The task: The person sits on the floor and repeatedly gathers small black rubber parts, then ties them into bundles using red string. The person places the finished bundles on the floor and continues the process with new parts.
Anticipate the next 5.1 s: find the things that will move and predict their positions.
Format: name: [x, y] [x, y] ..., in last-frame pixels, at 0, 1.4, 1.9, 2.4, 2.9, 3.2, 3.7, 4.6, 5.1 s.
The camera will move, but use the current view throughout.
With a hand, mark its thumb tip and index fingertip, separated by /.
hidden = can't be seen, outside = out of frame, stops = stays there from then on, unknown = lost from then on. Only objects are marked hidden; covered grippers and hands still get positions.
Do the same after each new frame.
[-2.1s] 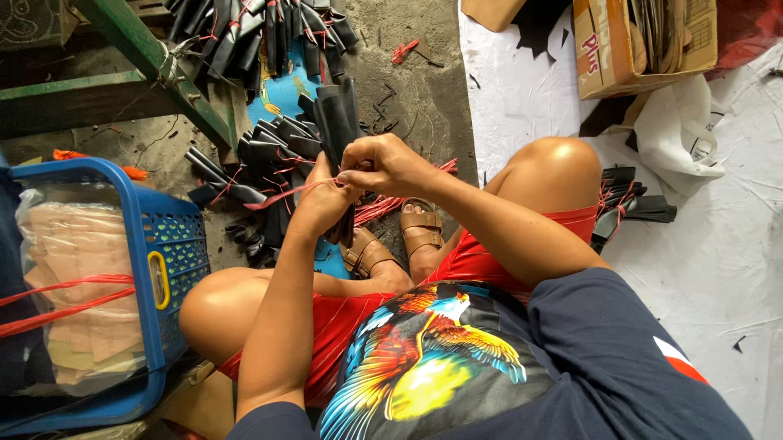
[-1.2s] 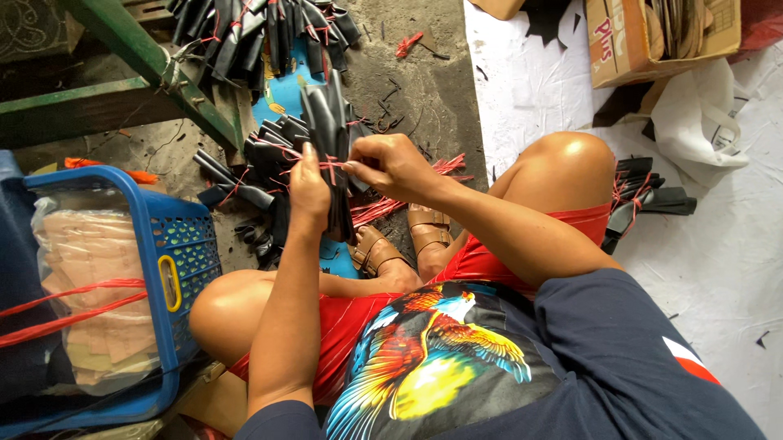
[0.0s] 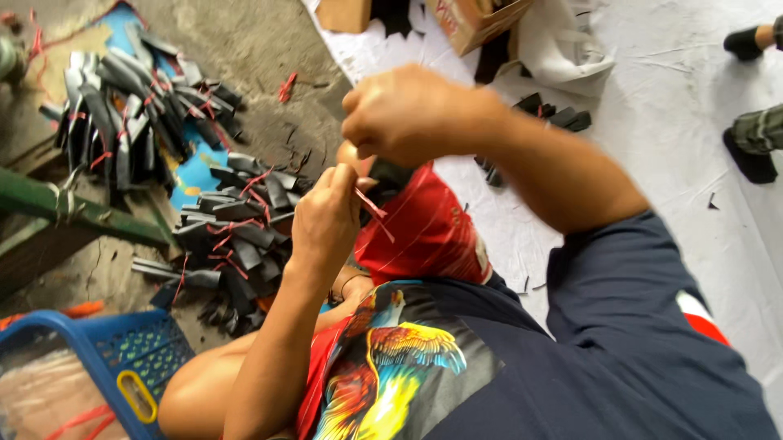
bundle of black rubber parts: [384, 181] [372, 129] [371, 128] [375, 125] [371, 124] [372, 126] [367, 153] [382, 159] [402, 141]
red string: [371, 208] [372, 180] [371, 177] [382, 180] [373, 177] [377, 179] [371, 172] [364, 184] [373, 187]
left hand: [369, 180]/[349, 189] [369, 166]/[362, 167] [361, 156]/[353, 159] [357, 174]/[358, 190] [361, 172]/[359, 185] [354, 166]/[361, 161] [336, 163]/[342, 157] [327, 154]/[338, 176] [366, 186]/[375, 183]
right hand: [363, 149]/[369, 143] [369, 154]/[373, 155] [380, 163]/[388, 163] [378, 151]/[364, 145] [367, 160]/[364, 160] [385, 160]/[387, 164] [413, 171]/[413, 185] [386, 215]/[393, 203] [378, 198]/[384, 202]

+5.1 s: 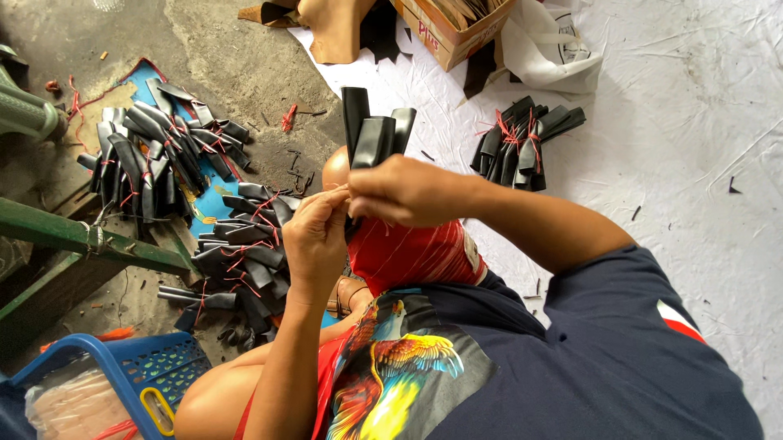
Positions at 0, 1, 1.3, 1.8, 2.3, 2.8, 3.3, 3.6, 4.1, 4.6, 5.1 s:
bundle of black rubber parts: [372, 153] [384, 157] [383, 160] [382, 161] [380, 166] [381, 165] [380, 169] [380, 171] [375, 191] [380, 184] [309, 187]
red string: [350, 198] [337, 185] [350, 195] [363, 195] [350, 189] [353, 192] [352, 193] [354, 195] [366, 202] [375, 202] [322, 216]
left hand: [346, 198]/[354, 194] [342, 194]/[350, 200] [350, 196]/[351, 200] [357, 200]/[362, 193] [363, 195]/[371, 201] [355, 200]/[365, 205] [355, 202]/[360, 206] [362, 206]/[362, 209] [325, 202]/[334, 212] [398, 235]/[362, 211] [370, 248]/[348, 199]
right hand: [351, 206]/[360, 210] [348, 187]/[343, 188] [359, 198]/[363, 198] [372, 188]/[368, 186] [363, 209]/[359, 196] [373, 202]/[363, 189] [363, 207]/[362, 199] [370, 201]/[368, 203] [406, 195]/[405, 200] [399, 234]/[409, 213] [361, 277]/[359, 205]

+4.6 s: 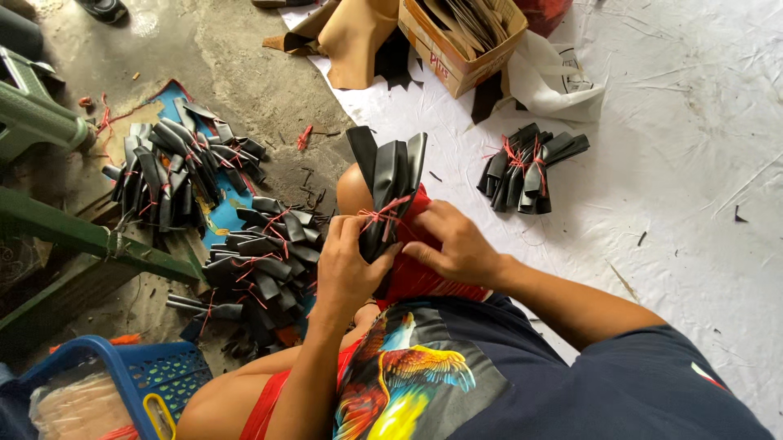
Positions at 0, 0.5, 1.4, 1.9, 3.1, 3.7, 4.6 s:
bundle of black rubber parts: [387, 198] [329, 195] [276, 305] [208, 226] [471, 110] [505, 134] [515, 130]
red string: [382, 215] [331, 223] [271, 310] [243, 252] [474, 108] [500, 141] hidden
left hand: [402, 248]/[369, 223] [375, 256]/[356, 210] [271, 314]/[270, 295] [203, 291]/[172, 279] [274, 274]/[268, 266] [287, 269]/[280, 259] [195, 252]/[191, 250]
right hand: [403, 245]/[414, 226] [365, 284]/[367, 214] [321, 330]/[282, 285] [288, 291]/[258, 230] [461, 135]/[482, 104] [471, 174]/[486, 143] [305, 200]/[300, 191]

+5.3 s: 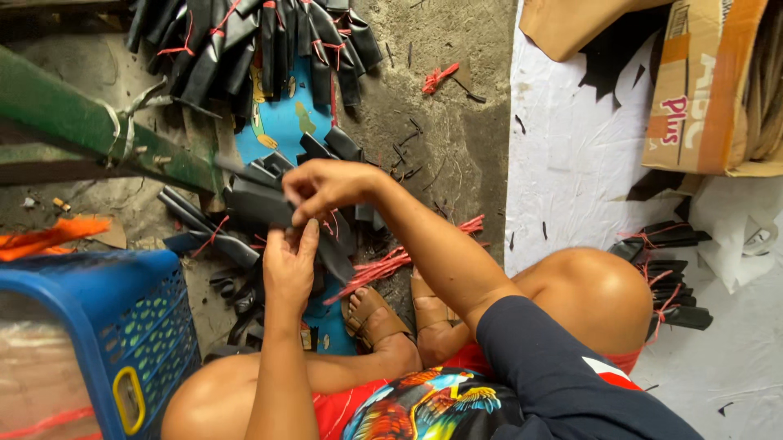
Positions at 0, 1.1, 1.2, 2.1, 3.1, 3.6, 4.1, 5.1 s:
bundle of black rubber parts: [284, 214] [296, 229] [291, 243] [226, 280] [237, 277] [217, 261] [241, 249] outside
left hand: [311, 225]/[298, 214] [302, 227]/[297, 218] [294, 231]/[286, 221] [222, 242]/[233, 228] [196, 253]/[221, 238] [188, 252]/[211, 232] [216, 236]/[242, 224] outside/[1, 426]
right hand: [294, 217]/[297, 201] [345, 84]/[349, 78] [336, 112]/[337, 100] [274, 287]/[292, 256] [265, 251]/[267, 269] [230, 111]/[232, 101] [271, 78]/[274, 75] [265, 258]/[264, 248]

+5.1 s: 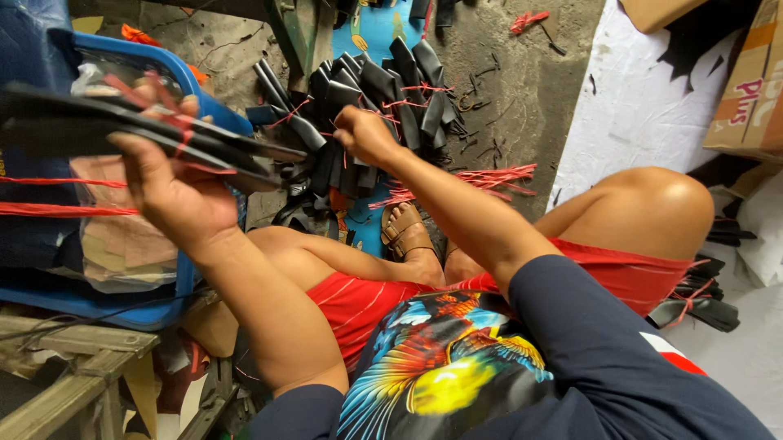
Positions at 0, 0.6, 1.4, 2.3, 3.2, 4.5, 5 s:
bundle of black rubber parts: [159, 134] [136, 134] [176, 133] [351, 125] [348, 124] [329, 98] [316, 101]
left hand: [124, 141]/[156, 106] [95, 130]/[86, 98] [130, 117]/[163, 104] [328, 103]/[353, 104] [333, 100]/[351, 104] [351, 109]/[374, 91] [319, 96]/[342, 100]
right hand: [336, 134]/[336, 125] [302, 146]/[311, 139] [340, 138]/[347, 129] [370, 125]/[367, 97] [364, 134]/[360, 102] [357, 134]/[361, 90] [438, 179]/[441, 173]

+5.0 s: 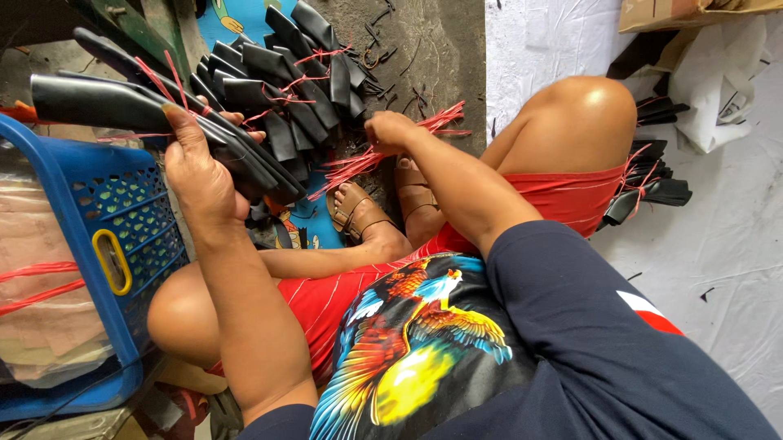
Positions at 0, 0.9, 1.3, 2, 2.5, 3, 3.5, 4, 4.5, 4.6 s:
bundle of black rubber parts: [177, 120] [232, 123] [287, 132] [282, 136] [386, 141] [517, 140] [546, 106] [555, 119] [529, 130] [527, 126]
red string: [394, 144] [323, 67] [257, 171] [291, 148] [329, 183] [469, 161] [491, 159] [512, 169] [501, 161] [499, 158]
left hand: [175, 115]/[212, 107] [245, 110]/[273, 116] [319, 151]/[325, 144] [243, 131]/[322, 173] [373, 206]/[406, 185] [475, 173]/[458, 163] [472, 136]/[469, 133] [503, 170]/[507, 153] [496, 133]/[478, 125] [493, 124]/[478, 120]
right hand: [372, 149]/[373, 143] [338, 64]/[326, 59] [320, 124]/[300, 124] [347, 153]/[342, 152] [401, 119]/[400, 115] [470, 133]/[479, 137] [522, 190]/[519, 191] [531, 165]/[531, 165] [529, 136]/[530, 137] [531, 124]/[530, 126]

